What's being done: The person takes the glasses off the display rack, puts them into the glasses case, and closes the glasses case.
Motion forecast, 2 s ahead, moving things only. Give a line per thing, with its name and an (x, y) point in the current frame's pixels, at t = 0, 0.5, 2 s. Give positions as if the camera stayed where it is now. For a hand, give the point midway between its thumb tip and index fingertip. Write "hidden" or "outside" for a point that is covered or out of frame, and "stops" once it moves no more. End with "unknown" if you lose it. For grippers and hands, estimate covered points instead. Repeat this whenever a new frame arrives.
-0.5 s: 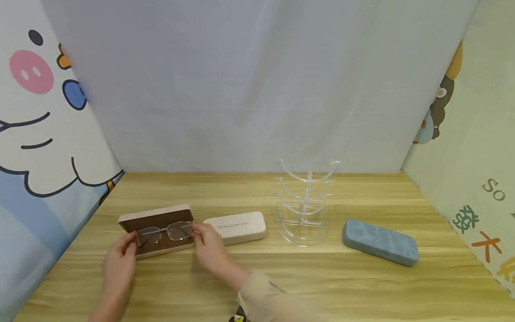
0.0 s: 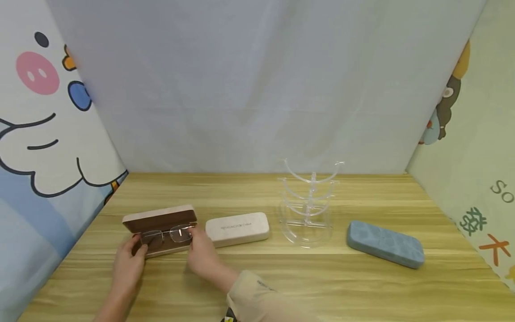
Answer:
left hand: (145, 235) (143, 235) (134, 223)
right hand: (193, 231) (193, 226) (189, 214)

